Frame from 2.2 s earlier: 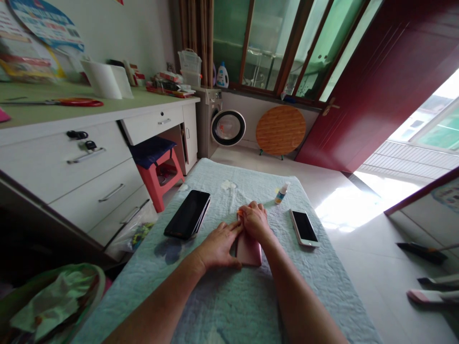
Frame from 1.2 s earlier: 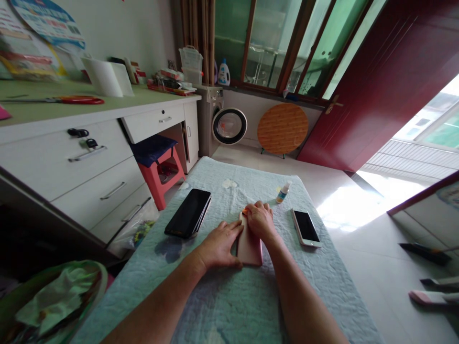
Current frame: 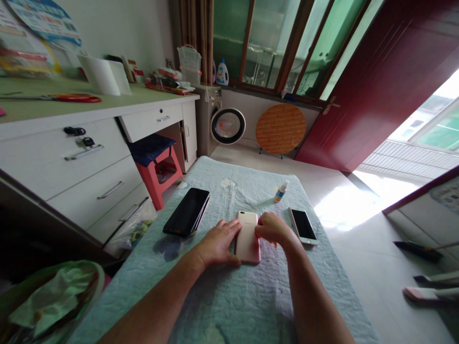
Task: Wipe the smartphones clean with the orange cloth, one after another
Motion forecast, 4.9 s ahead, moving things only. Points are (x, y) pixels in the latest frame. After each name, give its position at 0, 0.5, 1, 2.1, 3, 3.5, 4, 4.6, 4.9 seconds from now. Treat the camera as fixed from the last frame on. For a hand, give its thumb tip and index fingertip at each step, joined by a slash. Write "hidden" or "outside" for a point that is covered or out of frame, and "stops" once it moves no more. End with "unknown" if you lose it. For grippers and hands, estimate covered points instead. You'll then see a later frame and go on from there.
orange cloth: (267, 236) (243, 208) (240, 213) (240, 229) (240, 219) (243, 235) (242, 221) (240, 248) (241, 243)
left hand: (240, 267)/(246, 226) (239, 268)/(242, 226) (239, 266)/(240, 211) (238, 266)/(237, 209) (242, 267)/(239, 210) (241, 266)/(239, 212) (242, 267)/(240, 212) (239, 263)/(249, 233) (238, 268)/(248, 230)
right hand: (263, 231)/(261, 237) (245, 209)/(241, 207) (237, 218)/(234, 219) (237, 229)/(234, 233) (240, 219)/(237, 223) (237, 248)/(236, 249) (239, 225)/(238, 228) (239, 255)/(235, 261) (238, 248)/(233, 248)

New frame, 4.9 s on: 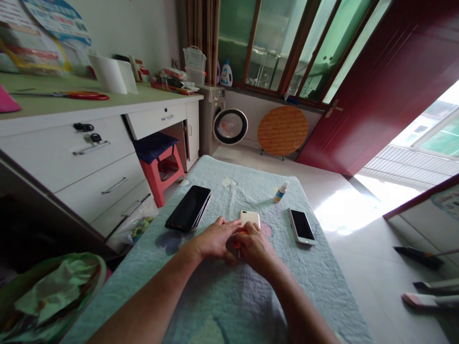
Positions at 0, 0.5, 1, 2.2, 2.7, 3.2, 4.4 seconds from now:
orange cloth: (240, 240) (239, 245) (245, 263) (243, 257) (254, 259) (240, 255) (239, 253)
left hand: (236, 264)/(247, 228) (236, 264)/(247, 227) (236, 266)/(246, 226) (239, 250)/(246, 227) (237, 257)/(246, 227) (238, 247)/(246, 227) (240, 244)/(246, 227)
right hand: (237, 245)/(232, 245) (238, 248)/(234, 252) (251, 259)/(241, 267) (244, 258)/(242, 261) (255, 256)/(254, 259) (241, 255)/(241, 255) (241, 255)/(239, 253)

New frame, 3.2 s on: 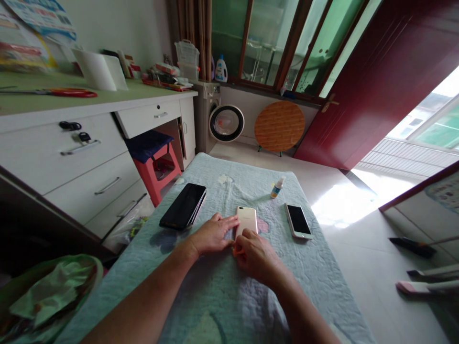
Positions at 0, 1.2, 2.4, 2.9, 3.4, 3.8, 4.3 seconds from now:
orange cloth: (237, 251) (234, 250) (243, 254) (239, 252) (252, 252) (237, 251) (248, 253)
right hand: (238, 251)/(237, 251) (238, 251)/(236, 249) (245, 253)/(243, 253) (240, 253)/(239, 252) (254, 252)/(254, 255) (236, 253)/(234, 250) (250, 254)/(248, 256)

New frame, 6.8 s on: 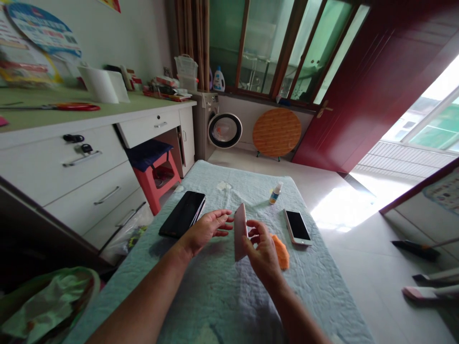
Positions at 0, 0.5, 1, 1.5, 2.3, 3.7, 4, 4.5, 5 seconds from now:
orange cloth: (280, 252) (280, 252) (280, 252) (280, 252) (280, 252) (280, 252) (280, 252) (280, 252) (269, 241)
rose-gold smartphone with white front: (240, 232) (233, 227) (229, 234) (240, 240) (240, 239) (298, 225) (297, 224) (299, 225) (301, 227)
left hand: (230, 215)/(233, 214) (228, 214)/(230, 210) (230, 221)/(227, 213) (233, 230)/(233, 220) (227, 219)/(227, 213) (227, 221)/(228, 216) stops
right hand: (245, 237)/(245, 226) (229, 248)/(228, 229) (243, 242)/(237, 233) (245, 241)/(247, 228) (241, 255)/(244, 226) (293, 231)/(306, 218) (292, 231)/(307, 218) (284, 225)/(286, 216) (267, 243)/(264, 239)

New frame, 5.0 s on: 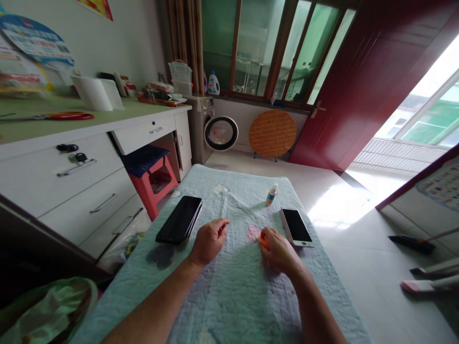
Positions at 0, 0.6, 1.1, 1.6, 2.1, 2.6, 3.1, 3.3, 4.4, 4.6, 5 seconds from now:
orange cloth: (264, 243) (259, 247) (259, 243) (257, 241) (257, 244) (258, 243) (256, 236) (250, 241) (243, 238) stops
black smartphone: (179, 219) (179, 219) (182, 214) (181, 214) (182, 213) (217, 223) (229, 236) (228, 236) (233, 248) stops
left hand: (226, 227)/(232, 223) (225, 225)/(232, 221) (196, 221)/(190, 204) (191, 221)/(178, 208) (191, 219)/(179, 201) (219, 232)/(214, 208) (231, 249)/(224, 225) (231, 248)/(223, 225) (234, 278)/(230, 224) (231, 283)/(232, 228) (234, 281)/(236, 231)
right hand: (263, 244)/(261, 241) (257, 229)/(258, 236) (261, 232)/(257, 224) (259, 237)/(255, 227) (257, 237)/(253, 230) (258, 235)/(258, 234) (255, 237)/(255, 235) (250, 244)/(250, 244) (241, 239)/(240, 238) (240, 243)/(234, 240) (241, 241)/(236, 237)

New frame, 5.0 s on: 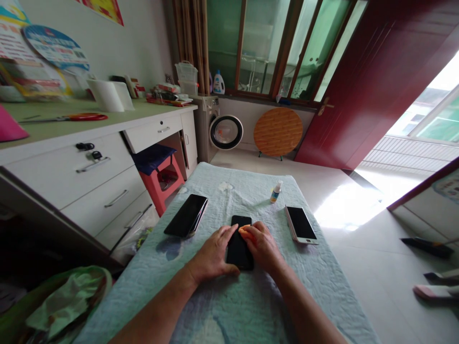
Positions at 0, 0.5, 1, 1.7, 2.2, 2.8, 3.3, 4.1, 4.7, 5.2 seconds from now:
orange cloth: (246, 233) (244, 245) (245, 243) (251, 225) (245, 239) (250, 228) (239, 240) (249, 255) (233, 258) (236, 260)
left hand: (238, 274)/(240, 226) (240, 275)/(240, 226) (238, 272)/(240, 226) (238, 272)/(237, 224) (242, 274)/(240, 228) (241, 273)/(240, 228) (243, 274)/(240, 230) (243, 277)/(242, 230) (239, 272)/(241, 233) (241, 276)/(241, 239)
right hand: (246, 236)/(240, 232) (248, 250)/(237, 250) (245, 244)/(239, 245) (251, 225)/(246, 223) (246, 243)/(242, 245) (251, 228)/(247, 227) (241, 247)/(233, 246) (254, 258)/(246, 265) (230, 261)/(227, 263) (236, 266)/(233, 269)

